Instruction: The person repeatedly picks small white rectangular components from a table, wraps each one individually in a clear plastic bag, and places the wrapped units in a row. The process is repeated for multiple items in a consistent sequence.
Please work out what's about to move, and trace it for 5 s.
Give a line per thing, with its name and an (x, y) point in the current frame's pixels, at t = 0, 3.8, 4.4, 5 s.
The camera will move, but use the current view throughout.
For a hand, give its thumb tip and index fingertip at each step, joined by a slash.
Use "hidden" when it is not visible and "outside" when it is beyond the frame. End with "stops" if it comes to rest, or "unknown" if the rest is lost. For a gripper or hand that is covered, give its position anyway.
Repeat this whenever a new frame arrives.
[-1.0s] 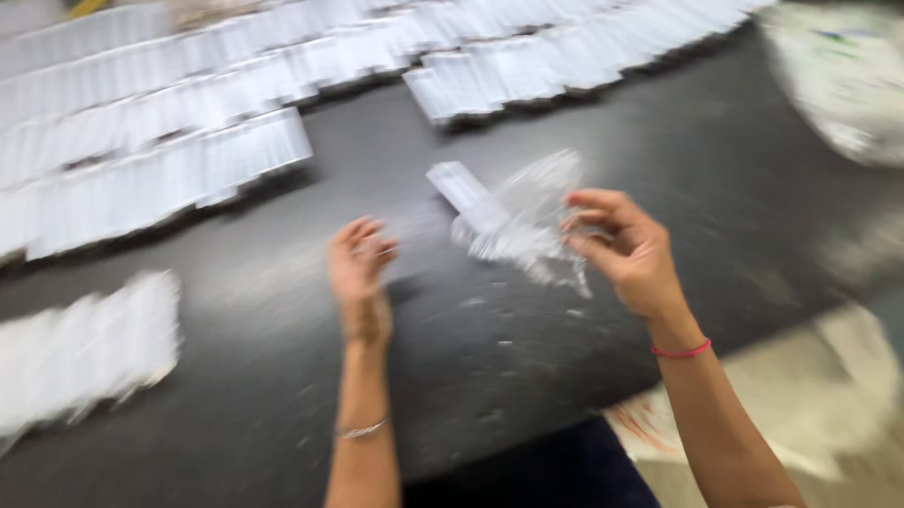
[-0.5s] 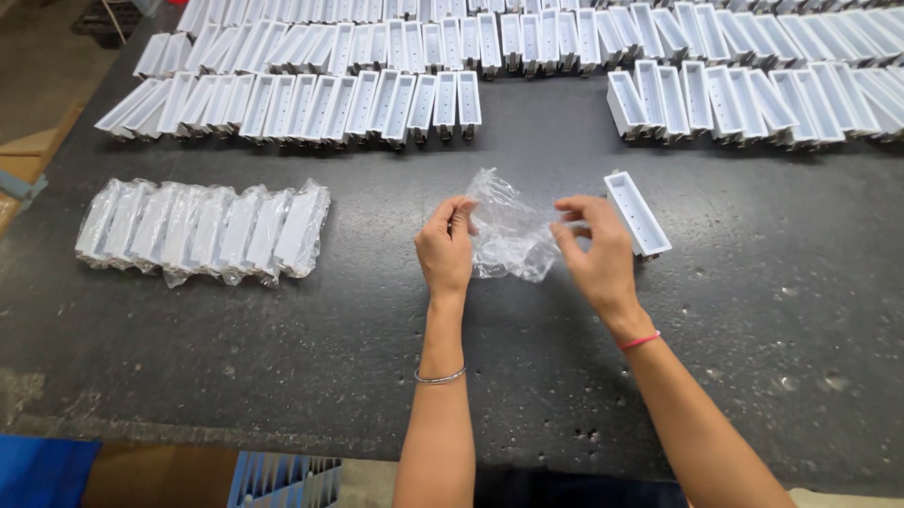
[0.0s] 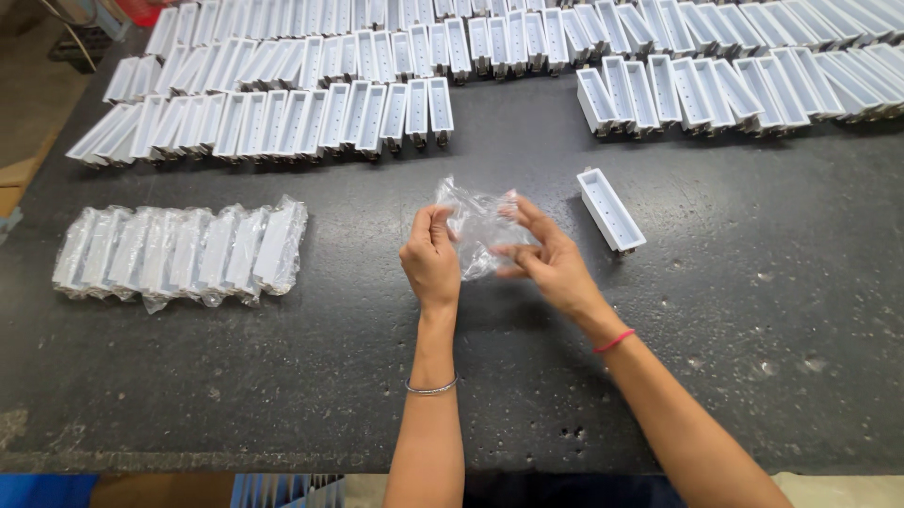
clear plastic bag: (480, 230) hidden (433, 239) (484, 229)
white rectangular component: (610, 212) (581, 197) (572, 189) (524, 220)
right hand: (510, 251)/(510, 202) (570, 230)/(575, 199) (592, 192)/(577, 182) (547, 228)/(531, 227)

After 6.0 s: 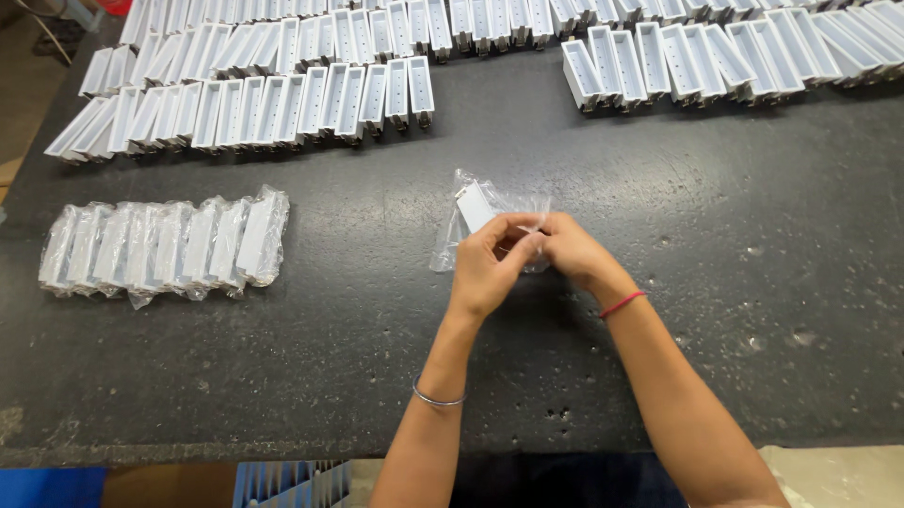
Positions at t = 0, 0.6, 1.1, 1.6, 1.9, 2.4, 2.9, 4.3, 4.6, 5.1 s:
clear plastic bag: (487, 226) (487, 222) (487, 286) (497, 250) (483, 239) (503, 299) (505, 262) (511, 254) (502, 263) (492, 240)
white rectangular component: (482, 216) (477, 223) (481, 297) (494, 255) (494, 251) (526, 297) (529, 263) (505, 268) (499, 276) (484, 246)
left hand: (532, 234)/(534, 219) (450, 215)/(432, 191) (500, 250)/(467, 226) (490, 231)/(487, 231) (472, 206)/(462, 206) (480, 240)/(474, 196) (402, 197)/(407, 190) (507, 237)/(508, 219) (509, 240)/(482, 206) (496, 233)/(471, 209)
right hand: (524, 235)/(506, 229) (494, 258)/(496, 235) (526, 250)/(520, 229) (538, 214)/(526, 196) (505, 242)/(493, 219) (518, 277)/(499, 259) (531, 240)/(513, 226) (519, 245)/(508, 221) (519, 258)/(501, 228) (525, 216)/(522, 182)

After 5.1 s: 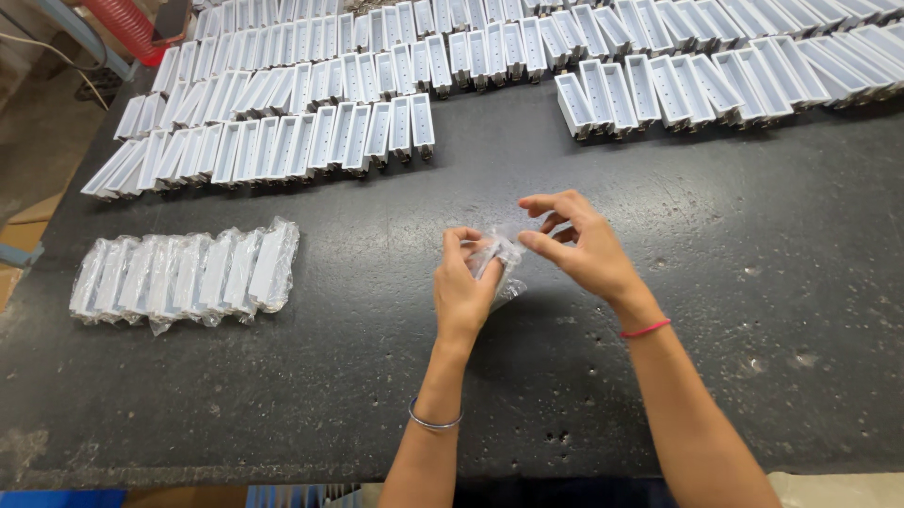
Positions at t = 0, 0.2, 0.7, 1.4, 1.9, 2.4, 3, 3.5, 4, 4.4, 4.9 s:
clear plastic bag: (496, 265) (517, 264) (512, 263) (514, 261) (523, 259) (516, 262) (519, 263) (515, 263) (508, 265) (503, 256) (412, 251)
white rectangular component: (489, 271) (504, 273) (498, 273) (503, 272) (510, 269) (506, 270) (509, 270) (508, 266) (501, 267) (501, 259) (412, 251)
left hand: (499, 258)/(475, 236) (506, 260)/(487, 236) (499, 259)/(488, 236) (504, 262)/(497, 235) (504, 265)/(512, 237) (508, 261)/(511, 235) (504, 263)/(502, 239) (520, 261)/(501, 250) (503, 264)/(500, 252) (510, 256)/(509, 245) (435, 247)/(442, 229)
right hand: (526, 242)/(523, 210) (543, 228)/(533, 221) (533, 241)/(522, 222) (523, 239)/(511, 225) (519, 237)/(520, 233) (539, 222)/(525, 239) (517, 244)/(518, 235) (518, 244)/(518, 239) (524, 250)/(514, 240) (521, 246)/(517, 238) (524, 244)/(513, 226)

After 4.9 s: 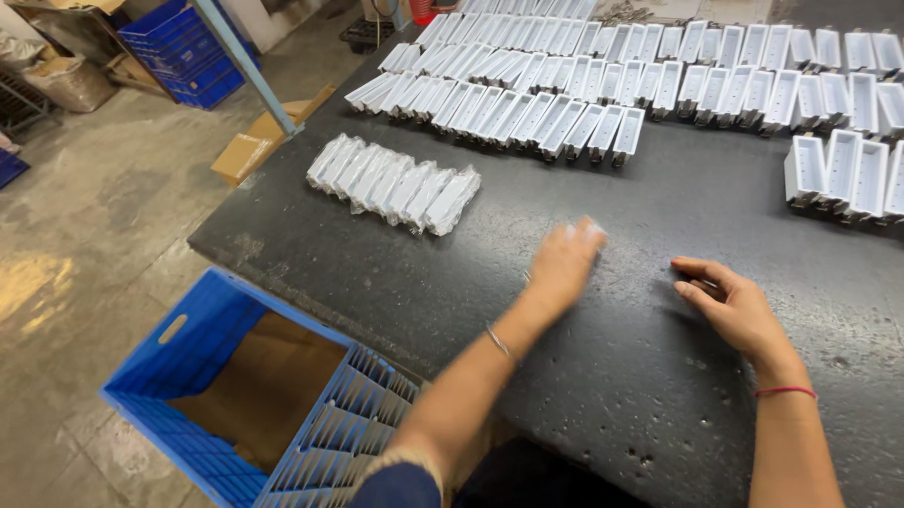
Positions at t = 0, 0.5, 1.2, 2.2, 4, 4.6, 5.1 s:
clear plastic bag: (582, 240) (474, 198) (469, 205) (473, 220) stops
white rectangular component: (582, 240) (474, 198) (469, 205) (473, 220) stops
left hand: (589, 252)/(604, 239) (493, 208)/(507, 186) (473, 216)/(498, 187) (649, 252)/(650, 235) (621, 257)/(636, 256) (626, 262)/(642, 262) (647, 262)/(655, 257)
right hand: (681, 289)/(676, 267) (677, 288)/(669, 271) (674, 290)/(668, 274) (691, 290)/(686, 270) outside outside outside

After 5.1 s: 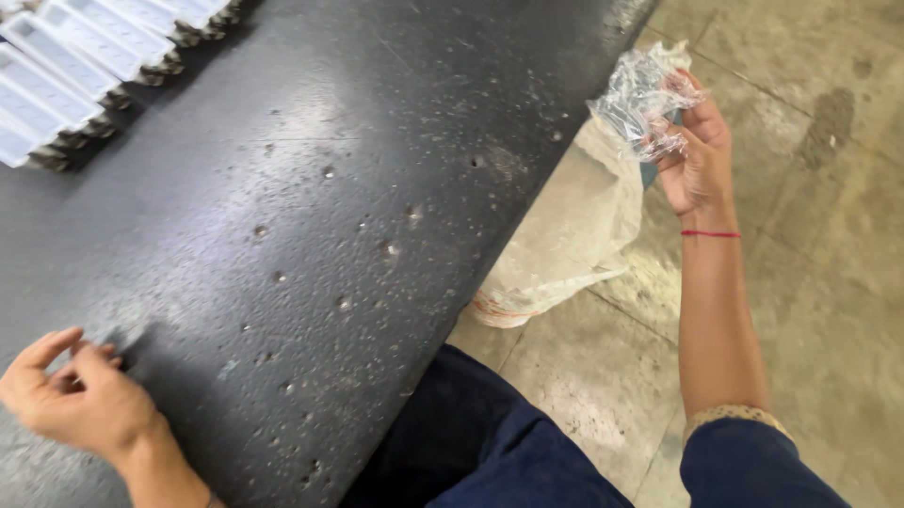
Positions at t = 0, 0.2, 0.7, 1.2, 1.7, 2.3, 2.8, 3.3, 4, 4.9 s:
clear plastic bag: (643, 102) (519, 77) (61, 321) (62, 332) (72, 318) (103, 318) (121, 332) (136, 349) (90, 365) (105, 347)
white rectangular component: (11, 145) (11, 145) (11, 145) (11, 145) (11, 145) (11, 145) (11, 145) (11, 145) (11, 145) (124, 200)
left hand: (86, 348)/(77, 340) (93, 334)/(56, 323) outside (15, 337)/(24, 326) outside/(6, 344) (2, 344)/(23, 332) (32, 351)/(18, 355) (44, 350)/(32, 357) (121, 302)/(59, 303) (95, 302)/(84, 309)
right hand: (662, 122)/(677, 71) (556, 112)/(556, 26) (104, 281)/(26, 258) (54, 281)/(20, 283) (126, 281)/(116, 282) (119, 245)/(102, 248) (159, 330)/(68, 272) (178, 356)/(79, 310) (105, 243)/(67, 235) (173, 197)/(179, 175)

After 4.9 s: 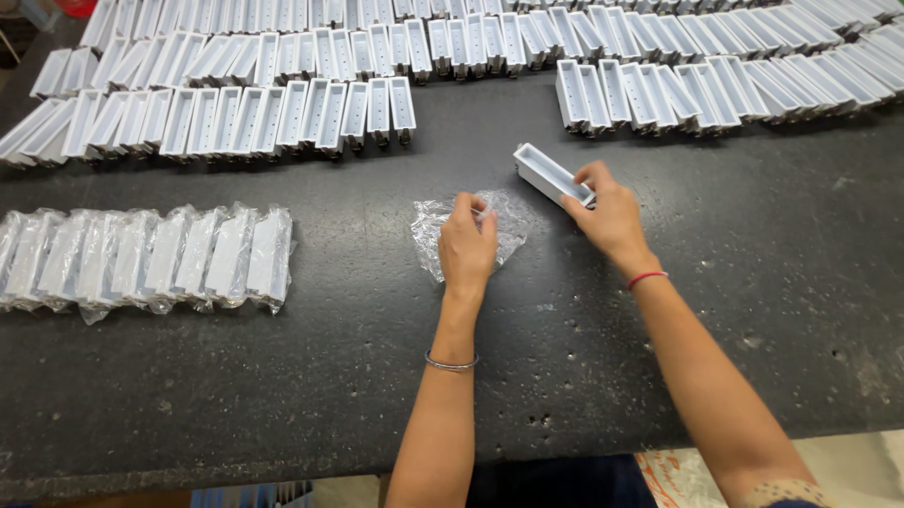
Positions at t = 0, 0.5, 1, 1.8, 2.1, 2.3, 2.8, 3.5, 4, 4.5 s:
clear plastic bag: (466, 236) (451, 232) (470, 229) (477, 220) (478, 213) (479, 220) (479, 288) (480, 291) (480, 274) (482, 252)
white rectangular component: (552, 176) (533, 228) (484, 222) (468, 220) (471, 219) (473, 224) (476, 295) (477, 294) (477, 287) (492, 262)
left hand: (493, 212)/(481, 209) (485, 206)/(482, 197) (527, 223)/(522, 213) (461, 243)/(427, 207) (474, 244)/(435, 204) (481, 240)/(439, 205) (488, 259)/(461, 239) (492, 259)/(471, 261) (466, 218)/(459, 224) (440, 189)/(427, 194)
right hand: (570, 195)/(583, 186) (563, 213)/(564, 225) (524, 240)/(518, 240) (512, 246)/(508, 237) (499, 242)/(504, 227) (509, 237)/(508, 228) (508, 261)/(502, 235) (522, 238)/(515, 231) (514, 258)/(501, 246) (513, 246)/(501, 236)

